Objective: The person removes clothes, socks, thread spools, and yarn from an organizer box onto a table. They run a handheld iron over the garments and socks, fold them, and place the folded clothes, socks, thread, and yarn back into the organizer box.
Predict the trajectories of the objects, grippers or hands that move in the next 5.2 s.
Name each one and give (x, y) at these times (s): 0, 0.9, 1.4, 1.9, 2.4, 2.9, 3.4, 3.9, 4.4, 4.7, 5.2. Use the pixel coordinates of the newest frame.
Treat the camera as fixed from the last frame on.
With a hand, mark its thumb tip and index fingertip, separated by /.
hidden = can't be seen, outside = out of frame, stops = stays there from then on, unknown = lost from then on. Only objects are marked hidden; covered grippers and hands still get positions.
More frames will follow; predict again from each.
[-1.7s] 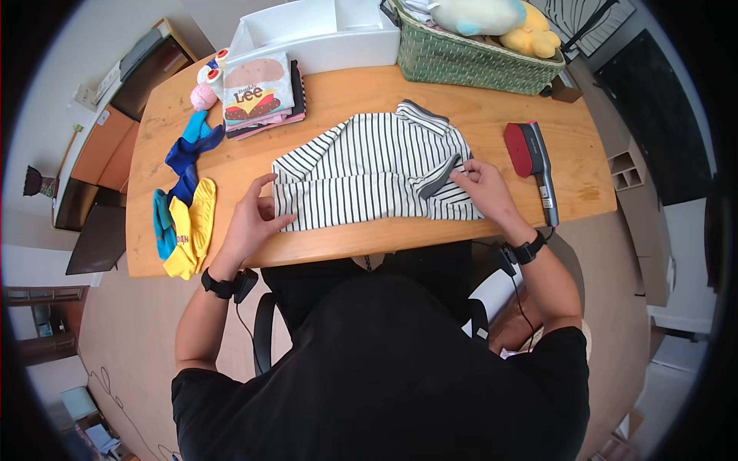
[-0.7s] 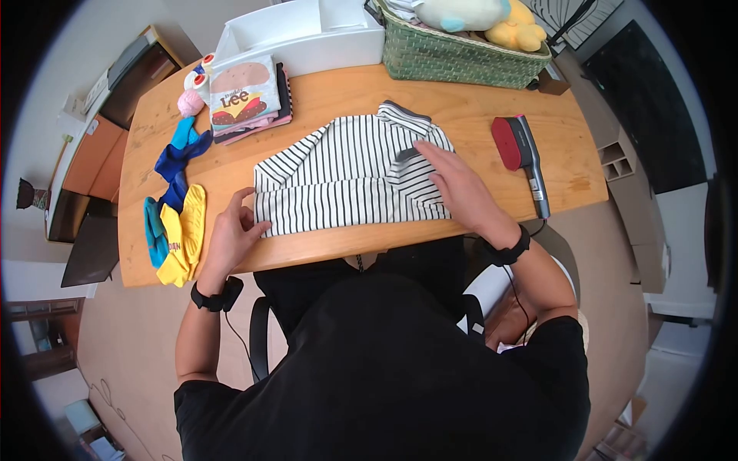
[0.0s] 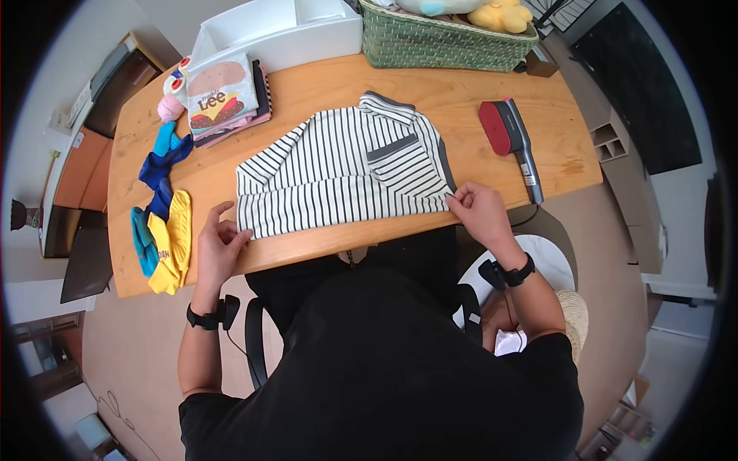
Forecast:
black-and-white striped shirt: (346, 169) (342, 170) (342, 171) (341, 170) (339, 171) (336, 184) (335, 188) (334, 189) (344, 187) (337, 182) (343, 181)
left hand: (250, 234)/(234, 205) (277, 185)/(261, 169) (260, 162)/(260, 158) (250, 161)/(252, 155) (242, 164)/(243, 157) (239, 199)/(243, 194) (237, 201)/(238, 198) (239, 204)/(240, 201) (244, 189)/(240, 171) (237, 183)/(232, 176) (325, 209)/(332, 187)
right hand: (451, 197)/(458, 199) (397, 124)/(405, 107) (388, 113)/(394, 100) (387, 113)/(387, 105) (386, 95)/(391, 86) (431, 185)/(426, 174) (424, 197)/(421, 186) (428, 193)/(430, 185) (426, 139)/(428, 130) (425, 142)/(430, 135) (435, 135)/(434, 135)

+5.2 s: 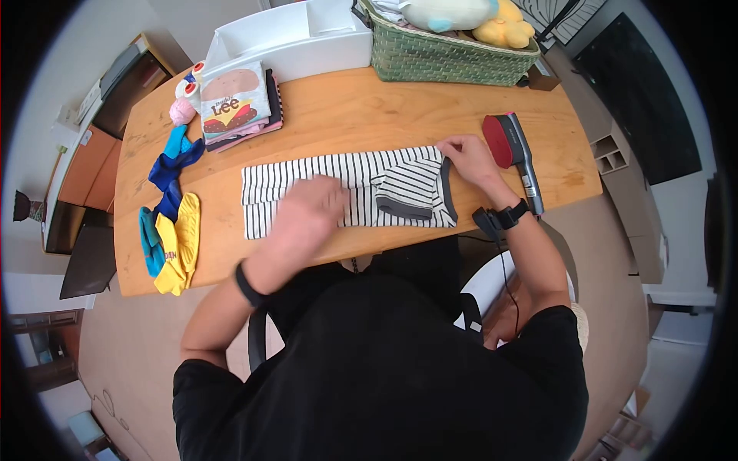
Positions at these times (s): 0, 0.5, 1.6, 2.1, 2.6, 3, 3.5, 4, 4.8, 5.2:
black-and-white striped shirt: (351, 190) (353, 187) (343, 191) (360, 192) (402, 166) (402, 167) (397, 168) (391, 170) (360, 196) (355, 180)
left hand: (335, 216)/(342, 194) (396, 220)/(398, 212) (301, 238)/(262, 193) (274, 179)/(268, 168) (343, 102)/(341, 93) (382, 164)/(377, 121) (358, 99)/(362, 92) (371, 115)/(380, 107) (337, 270)/(356, 253) (330, 209)/(332, 203)
right hand: (440, 147)/(439, 148) (443, 157)/(442, 149) (415, 210)/(407, 166) (447, 171)/(448, 158) (485, 206)/(492, 191) (478, 223)/(482, 187) (469, 241)/(470, 193) (466, 238)/(450, 211) (413, 263)/(401, 261) (389, 197)/(388, 193)

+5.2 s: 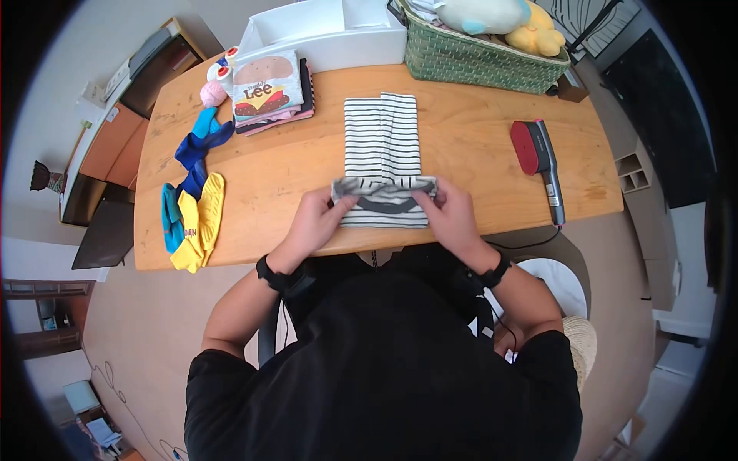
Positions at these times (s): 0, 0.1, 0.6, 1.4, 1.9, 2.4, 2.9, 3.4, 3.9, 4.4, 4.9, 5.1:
black-and-white striped shirt: (383, 173) (382, 168) (383, 163) (380, 195) (381, 166) (380, 166) (382, 167) (381, 165) (380, 168) (383, 165) (341, 144) (280, 85)
left hand: (356, 199)/(358, 194) (355, 180)/(358, 183) (356, 180)/(339, 176) (351, 254)/(362, 222) (346, 149)/(346, 151) (349, 180)/(343, 178) (351, 175)/(345, 181) (351, 178)/(336, 170) (392, 203)/(368, 130) (358, 169)/(337, 145) (314, 142)/(299, 118) (251, 82)/(236, 75)
right hand: (415, 192)/(414, 189) (413, 175)/(414, 177) (416, 167)/(426, 162) (416, 247)/(406, 221) (414, 142)/(414, 145) (415, 170)/(421, 169) (416, 147)/(422, 159) (411, 128)/(418, 128) (378, 180)/(386, 128) (408, 154)/(424, 150) (370, 126)/(375, 117) (304, 66)/(318, 57)

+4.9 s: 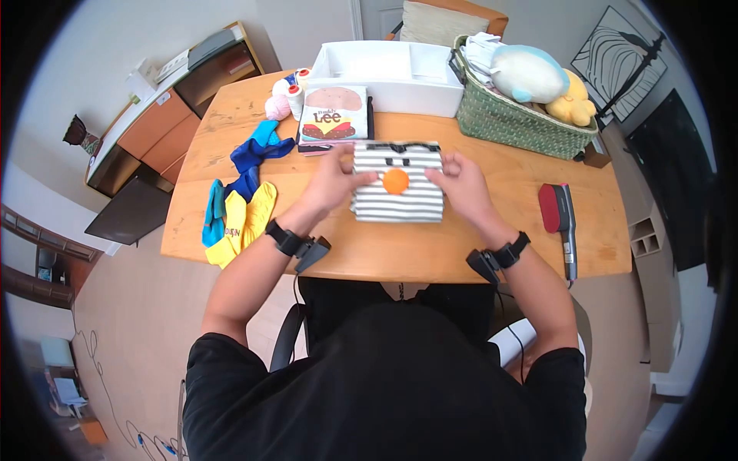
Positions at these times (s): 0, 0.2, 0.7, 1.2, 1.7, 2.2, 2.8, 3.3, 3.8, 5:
black-and-white striped shirt: (397, 182) (351, 117) (338, 112) stops
royal blue grip sock: (261, 151) (261, 151) (261, 151) (261, 151) (266, 151) (320, 191) (440, 217) (456, 213) (462, 235) (457, 212)
royal blue grip sock: (244, 183) (244, 183) (244, 183) (244, 183) (244, 183) (244, 183) (248, 183) (272, 148) (398, 212) (382, 217)
left hand: (376, 175)/(364, 151) (329, 108)/(312, 96) (319, 102)/(318, 80) (324, 116)/(326, 92) (252, 157)/(251, 140) (302, 179)/(307, 175) (233, 182)/(237, 173) (271, 163)/(269, 157) (370, 256)/(373, 249) (407, 197)/(416, 173)
right hand: (426, 171)/(430, 163) (377, 105)/(389, 100) (352, 98)/(355, 80) (339, 119)/(333, 95) (406, 230)/(412, 199) (404, 239)/(417, 204) (461, 228)/(457, 222) (475, 223)/(471, 208) (496, 249)/(481, 230) (483, 214)/(488, 208)

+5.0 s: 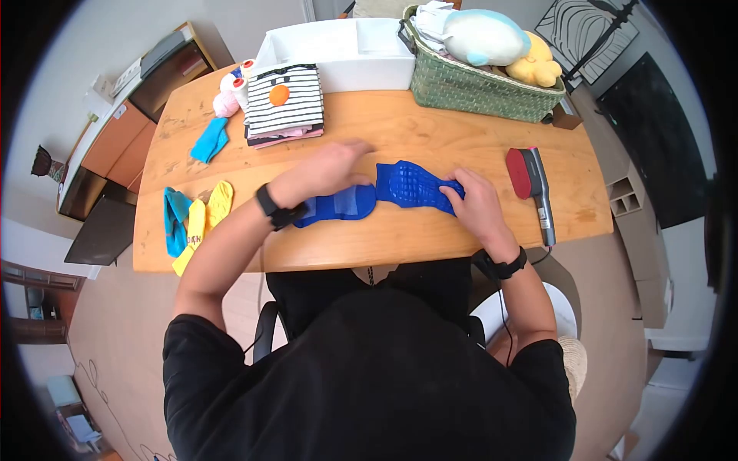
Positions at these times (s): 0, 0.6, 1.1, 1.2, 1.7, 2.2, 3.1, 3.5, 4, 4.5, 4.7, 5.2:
royal blue grip sock: (417, 187) (336, 167) (338, 168) (338, 168) (338, 168) (340, 169) (354, 170) stops
royal blue grip sock: (337, 204) (337, 204) (338, 209) (350, 214) (373, 218) (361, 216) stops
gray and red handheld iron: (534, 184) (534, 184) (534, 184) (534, 184) (534, 184) (534, 184) (534, 183) (527, 179) (353, 170) (337, 174) (346, 174) (370, 168)
left hand: (362, 177)/(369, 152) (294, 182)/(301, 170) (306, 214)/(299, 201) (316, 219)/(311, 208) (337, 218)/(331, 196) (296, 172)/(284, 159) (351, 247)/(346, 192) (340, 240)/(334, 187) (334, 241)/(320, 187) stops
right hand: (445, 187)/(450, 180) (373, 185)/(369, 179) (383, 207)/(386, 188) (398, 213)/(400, 191) (425, 219)/(426, 199) (382, 167)/(399, 166) (536, 196)/(555, 184) (524, 199)/(529, 177) (366, 194)/(357, 146) (348, 201)/(334, 157) (358, 201)/(345, 158) (380, 194)/(372, 150)

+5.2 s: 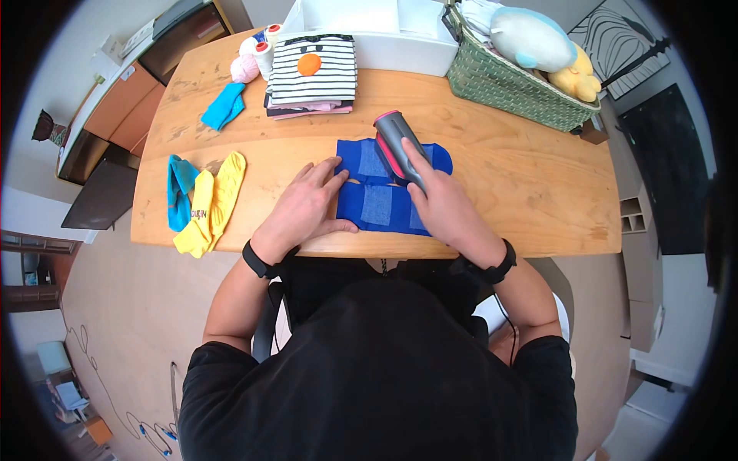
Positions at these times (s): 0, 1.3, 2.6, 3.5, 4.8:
gray and red handheld iron: (404, 157) (454, 158) (379, 210) (417, 210) (514, 199)
left hand: (352, 230)/(346, 171) (352, 231)/(346, 171) (352, 240)/(352, 220) (354, 240)/(352, 218) (352, 227)/(352, 205)
right hand: (412, 187)/(410, 138) (460, 184)/(464, 138) (391, 258)/(384, 205) (426, 254)/(421, 206) (516, 223)/(531, 188)

